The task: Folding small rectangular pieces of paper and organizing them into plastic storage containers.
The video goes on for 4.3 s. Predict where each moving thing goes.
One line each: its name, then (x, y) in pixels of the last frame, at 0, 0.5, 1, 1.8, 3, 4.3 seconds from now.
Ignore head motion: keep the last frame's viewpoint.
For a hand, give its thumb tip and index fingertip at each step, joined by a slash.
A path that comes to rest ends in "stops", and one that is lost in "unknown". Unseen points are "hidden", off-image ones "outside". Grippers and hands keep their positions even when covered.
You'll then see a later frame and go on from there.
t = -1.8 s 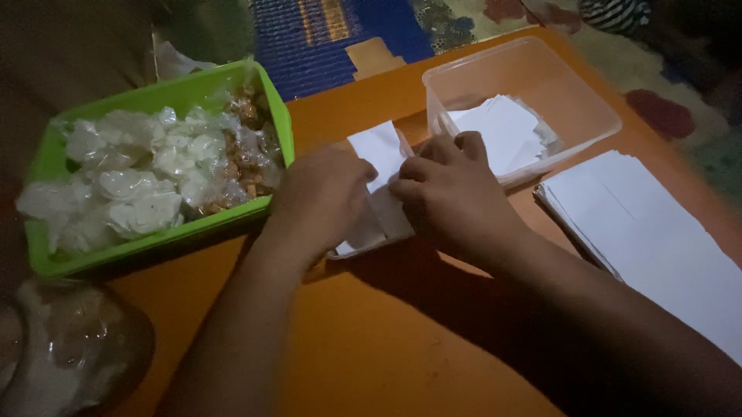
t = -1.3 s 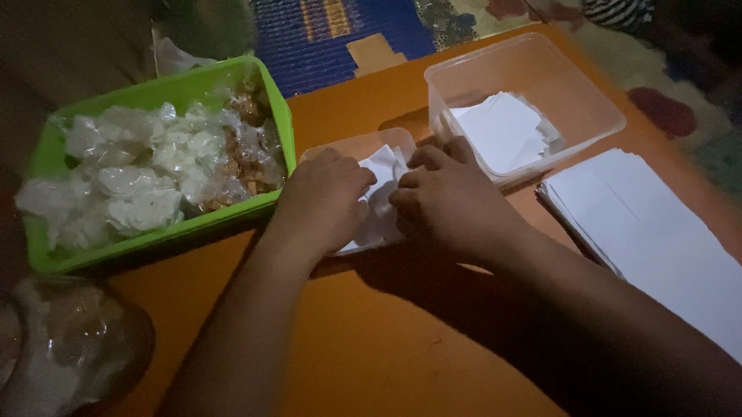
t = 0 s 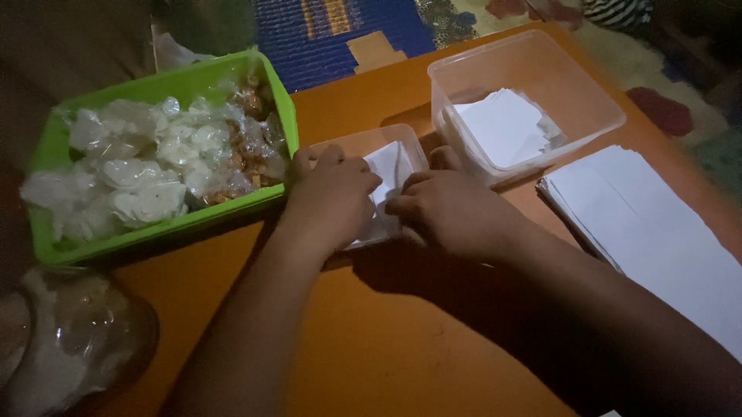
white paper sheet: (653, 241) (653, 241) (653, 241) (640, 239) (422, 346) (364, 329)
left hand: (371, 196)/(369, 195) (426, 168)/(435, 153) (618, 305)/(621, 274) (655, 297)/(659, 243) (344, 347)/(359, 324) (270, 343)/(276, 333)
right hand: (398, 231)/(410, 225) (429, 215)/(447, 206) (664, 281)/(661, 255) (722, 291)/(717, 289) (574, 340)/(531, 318) (441, 369)/(425, 274)

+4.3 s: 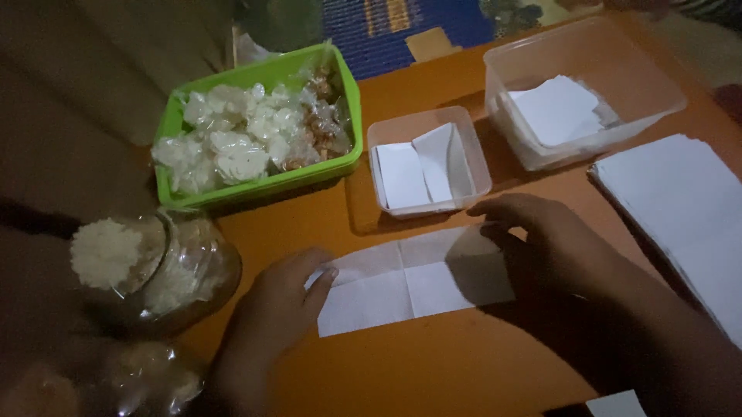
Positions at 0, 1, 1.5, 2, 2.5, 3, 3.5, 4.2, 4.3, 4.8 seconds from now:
white paper sheet: (407, 278) (413, 303) (414, 299) (411, 298) (410, 298) stops
left hand: (331, 273)/(335, 268) (411, 344)/(392, 266) (417, 345)/(395, 264) (426, 342)/(396, 263) (426, 342)/(397, 266) (410, 345)/(373, 264) (392, 345)/(346, 260) (405, 346)/(376, 269) (392, 348)/(372, 271) (328, 376)/(331, 270)
right hand: (472, 296)/(465, 220) (473, 272)/(441, 235) (448, 318)/(430, 252) (441, 316)/(428, 251) (438, 323)/(416, 257) (445, 330)/(429, 253) (453, 328)/(448, 232) (446, 333)/(435, 248) (452, 320)/(453, 242) (495, 278)/(468, 229)

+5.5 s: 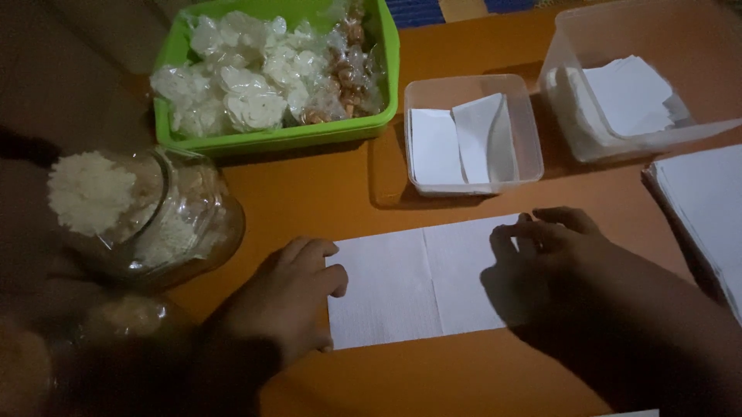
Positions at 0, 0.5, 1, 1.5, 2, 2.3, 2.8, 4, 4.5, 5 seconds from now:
white paper sheet: (431, 281) (429, 273) (427, 261) (427, 259) (428, 259) (428, 260) (426, 258) stops
left hand: (323, 354)/(334, 297) (331, 304)/(334, 303) (329, 304)/(325, 304) (337, 294)/(337, 281) (344, 299)/(330, 296) (347, 289)/(332, 283) (341, 282)/(329, 280) (338, 293)/(331, 274) (364, 293)/(358, 248) (444, 357)/(432, 269)
right hand: (566, 267)/(560, 248) (506, 300)/(514, 299) (501, 307)/(497, 284) (497, 297)/(501, 283) (502, 280)/(490, 259) (494, 286)/(488, 254) (502, 275)/(519, 282) (485, 243)/(492, 242) (506, 263)/(508, 208) (445, 348)/(442, 256)

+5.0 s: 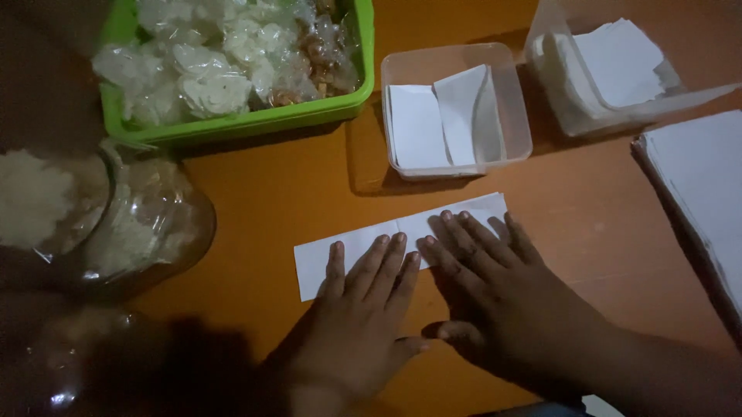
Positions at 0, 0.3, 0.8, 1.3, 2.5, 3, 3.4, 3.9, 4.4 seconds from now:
left hand: (431, 343)/(415, 254) (427, 345)/(417, 257) (426, 346)/(416, 254) (429, 341)/(415, 254) (340, 357)/(298, 277) (341, 325)/(317, 292) (348, 248)/(321, 232) (340, 264)/(315, 259) (337, 259)/(327, 253)
right hand: (431, 336)/(424, 241) (420, 377)/(422, 265) (448, 359)/(484, 243) (445, 343)/(471, 222) (429, 349)/(428, 244) (425, 350)/(430, 244) (477, 263)/(468, 197) (484, 241)/(466, 212) (485, 280)/(456, 219)

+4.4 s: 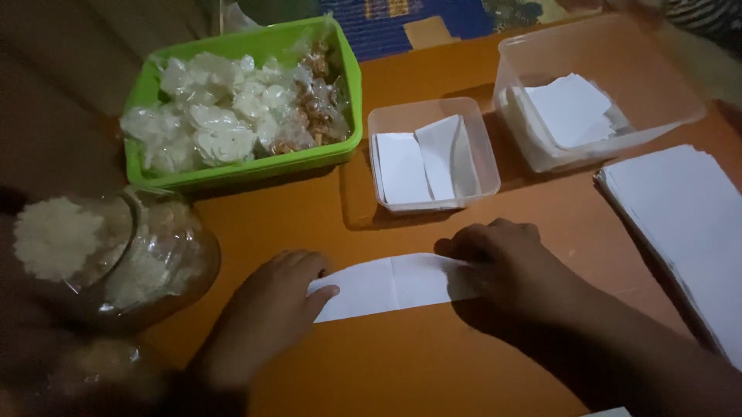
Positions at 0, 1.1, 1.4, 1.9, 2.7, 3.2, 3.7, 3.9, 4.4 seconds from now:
white paper sheet: (394, 283) (381, 296) (383, 297) (410, 293) (422, 290) (423, 290) (420, 290) (422, 276) (419, 277)
left hand: (332, 291)/(323, 285) (342, 276)/(340, 259) (351, 275)/(348, 259) (363, 282)/(366, 265) (378, 314)/(372, 284) (376, 314)/(372, 284) (375, 315)/(372, 284) (374, 315)/(371, 285) (369, 354)/(379, 275)
right hand: (465, 303)/(437, 249) (440, 308)/(424, 296) (436, 314)/(412, 298) (435, 318)/(424, 306) (459, 266)/(461, 280) (460, 282)/(474, 281) (437, 303)/(429, 256) (400, 371)/(375, 297) (398, 384)/(377, 309)

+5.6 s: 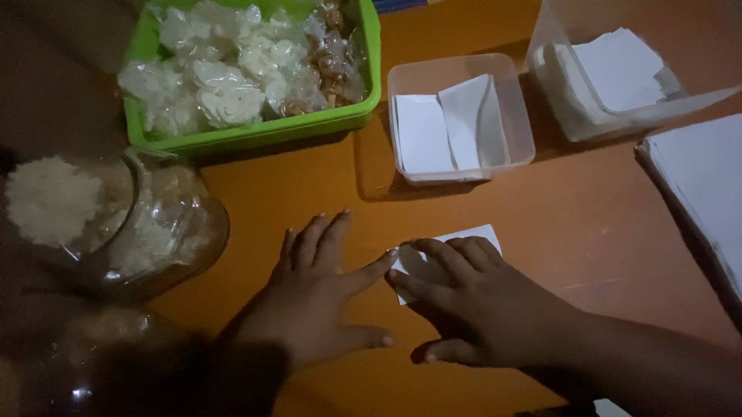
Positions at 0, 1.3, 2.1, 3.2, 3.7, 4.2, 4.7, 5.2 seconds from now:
white paper sheet: (448, 256) (441, 263) (449, 266) (455, 283) (456, 51) (442, 95) (440, 114) (429, 112)
left hand: (393, 340)/(394, 253) (403, 369)/(410, 285) (386, 281)/(395, 261) (447, 298)/(425, 250) (421, 44)/(378, 3) (421, 90)/(403, 30) (417, 109)/(435, 39) (402, 125)/(391, 113)
right hand: (420, 362)/(393, 275) (483, 325)/(457, 291) (497, 268)/(488, 223) (483, 270)/(475, 275) (495, 37)/(494, 66) (470, 79)/(466, 56) (459, 89)/(450, 77) (465, 107)/(451, 105)

